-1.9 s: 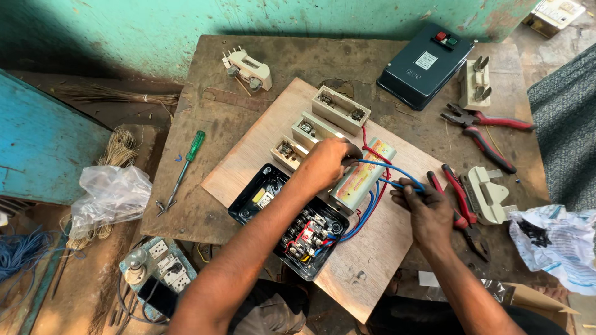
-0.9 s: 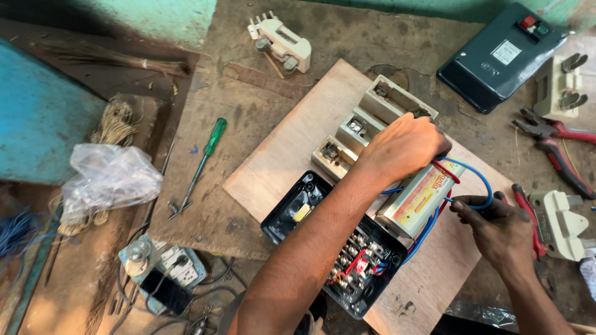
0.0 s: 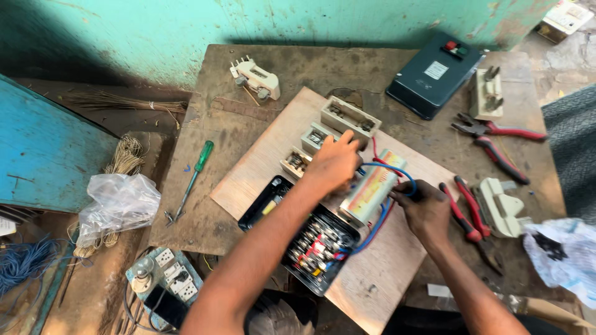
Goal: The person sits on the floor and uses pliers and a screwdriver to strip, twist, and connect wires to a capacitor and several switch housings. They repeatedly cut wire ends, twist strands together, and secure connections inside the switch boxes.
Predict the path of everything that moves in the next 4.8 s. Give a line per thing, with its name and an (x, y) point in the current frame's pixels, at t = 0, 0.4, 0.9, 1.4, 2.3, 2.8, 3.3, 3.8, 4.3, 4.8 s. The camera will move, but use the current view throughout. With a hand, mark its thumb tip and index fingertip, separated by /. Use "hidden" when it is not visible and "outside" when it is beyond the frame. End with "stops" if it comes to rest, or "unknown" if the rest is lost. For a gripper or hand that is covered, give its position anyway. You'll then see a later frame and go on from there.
blue capacitor wire: (389, 167) (385, 173) (391, 173) (388, 168) (371, 169) (375, 181) (359, 170) (379, 125) (361, 187) (361, 187)
left hand: (353, 166)/(351, 166) (342, 166)/(350, 155) (347, 169)/(349, 146) (339, 155)/(341, 141) (329, 136)/(320, 137) (354, 145)/(356, 152) (328, 119)/(338, 138) (357, 115)/(362, 130) (276, 229)/(234, 209) (271, 239)/(256, 229)
right hand: (393, 193)/(398, 189) (397, 189)/(400, 181) (392, 195)/(397, 189) (383, 188)/(390, 185) (386, 188)/(381, 177) (372, 178)/(398, 169) (368, 176)/(389, 155) (367, 173)/(382, 151) (414, 200)/(425, 181) (387, 184)/(366, 163)

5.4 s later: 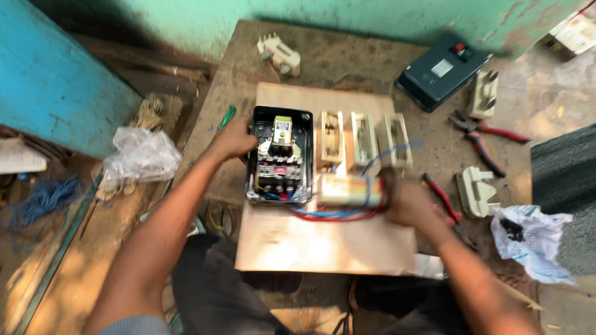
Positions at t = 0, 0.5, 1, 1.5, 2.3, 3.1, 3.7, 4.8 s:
plywood board with mounted starter, capacitor and fuse bases: (326, 177) (331, 180) (322, 172) (327, 191) (322, 183) stops
blue capacitor wire: (374, 160) (374, 160) (374, 160) (374, 160) (305, 200) (285, 198) (291, 218) (304, 194)
green-handled screwdriver: (223, 124) (223, 124) (223, 124) (223, 124) (223, 124) (219, 139) (261, 208) (267, 191)
red-handled combination pliers: (449, 212) (449, 212) (449, 212) (449, 212) (454, 259) (474, 245) stops
left hand: (258, 137)/(259, 126) (306, 100)/(318, 94) (289, 116)/(282, 99) (313, 233)/(281, 200) (313, 201)/(313, 195) (224, 138)/(218, 138) (278, 209)/(275, 194) (302, 197)/(299, 192)
right hand: (393, 209)/(384, 184) (298, 224)/(325, 199) (359, 227)/(367, 196) (349, 257)/(353, 225) (453, 244)/(464, 256) (330, 220)/(319, 198) (335, 245)/(328, 226) (339, 205)/(339, 190)

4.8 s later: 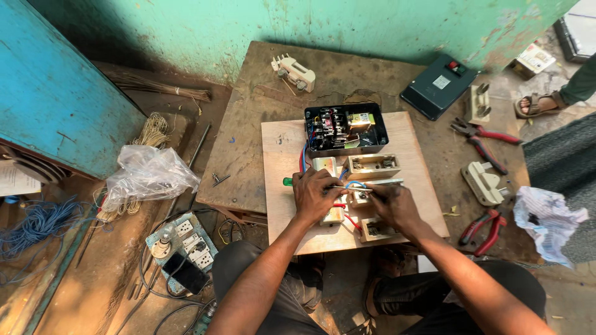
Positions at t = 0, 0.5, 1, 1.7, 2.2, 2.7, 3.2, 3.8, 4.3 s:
right hand: (373, 197)/(370, 184) (354, 197)/(355, 189) (361, 175)/(368, 175) (367, 186)/(368, 183) (349, 215)/(354, 193) (376, 198)/(359, 175) (350, 180)/(357, 183) (372, 193)/(364, 174) (371, 197)/(362, 186)

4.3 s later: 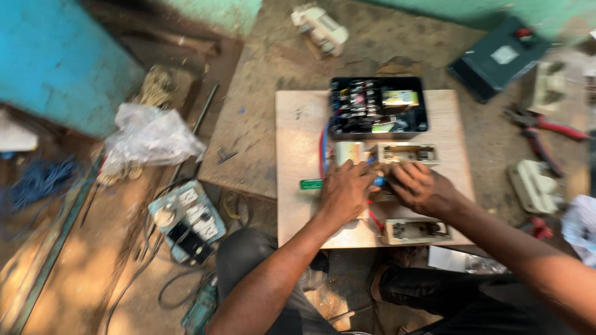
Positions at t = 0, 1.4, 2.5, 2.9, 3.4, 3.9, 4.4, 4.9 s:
blue capacitor wire: (379, 181) (406, 158) (397, 189) (398, 188) (394, 193) (397, 188) (396, 190) (403, 188)
green-handled screwdriver: (332, 183) (358, 157) (279, 130) stops
left hand: (373, 188)/(376, 176) (390, 161)/(396, 154) (399, 203)/(403, 182) (395, 198)/(401, 183) (394, 199)/(401, 185) (398, 196)/(400, 182) (396, 197)/(400, 181) (399, 197)/(405, 184)
right hand: (401, 192)/(392, 179) (412, 162)/(414, 154) (406, 196)/(410, 179) (414, 198)/(408, 181) (404, 195)/(394, 209) (407, 191)/(402, 189) (402, 192)/(397, 198) (399, 200)/(406, 195)

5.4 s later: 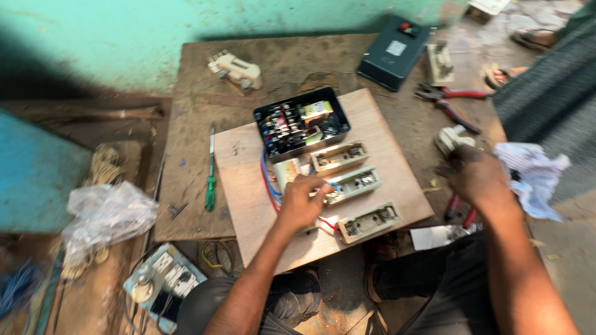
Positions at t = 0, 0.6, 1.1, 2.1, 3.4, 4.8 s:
red-handled combination pliers: (463, 207) (482, 189) (351, 228) (364, 234) (366, 220) (363, 195)
left hand: (328, 188)/(326, 186) (321, 178)/(325, 187) (324, 195)/(324, 197) (327, 198)/(327, 199) (334, 198)/(334, 198) (328, 189)/(327, 192)
right hand: (434, 171)/(448, 157) (470, 207)/(469, 211) (377, 278)/(341, 239) (389, 278)/(359, 249) (380, 257)/(366, 237) (390, 223)/(381, 214)

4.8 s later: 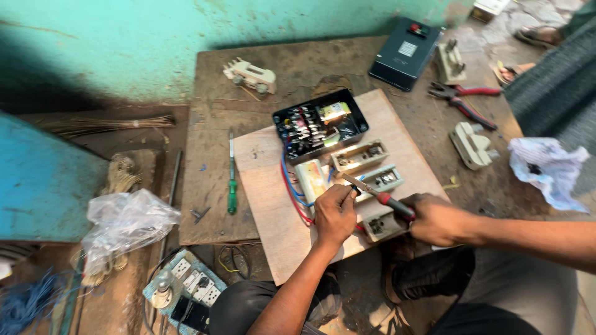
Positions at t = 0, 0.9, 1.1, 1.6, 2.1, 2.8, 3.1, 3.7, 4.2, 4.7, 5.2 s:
blue capacitor wire: hidden (349, 189) (350, 188) (328, 195) (348, 171) (352, 189) (343, 190) (354, 185) (366, 194) (366, 200) (363, 206)
red-handled combination pliers: (384, 198) (381, 206) (381, 204) (399, 206) (373, 171) (386, 205) (403, 212) (469, 171) (463, 180) (426, 194) (437, 204)
left hand: (353, 193)/(351, 195) (369, 192)/(363, 193) (371, 193)/(355, 197) (367, 219)/(370, 194) (343, 180)/(351, 179) (377, 194)/(360, 197) (367, 184)/(341, 202) (359, 185)/(367, 181) (362, 197)/(362, 194) (365, 202)/(367, 198) (361, 207)/(365, 199)
right hand: (415, 225)/(404, 217) (407, 245)/(391, 231) (410, 242)/(382, 225) (428, 237)/(409, 235) (401, 183)/(379, 181) (415, 246)/(397, 229) (410, 231)/(405, 208) (469, 190)/(473, 184) (475, 207)/(465, 177) (461, 204)/(442, 189) (489, 232)/(445, 199)

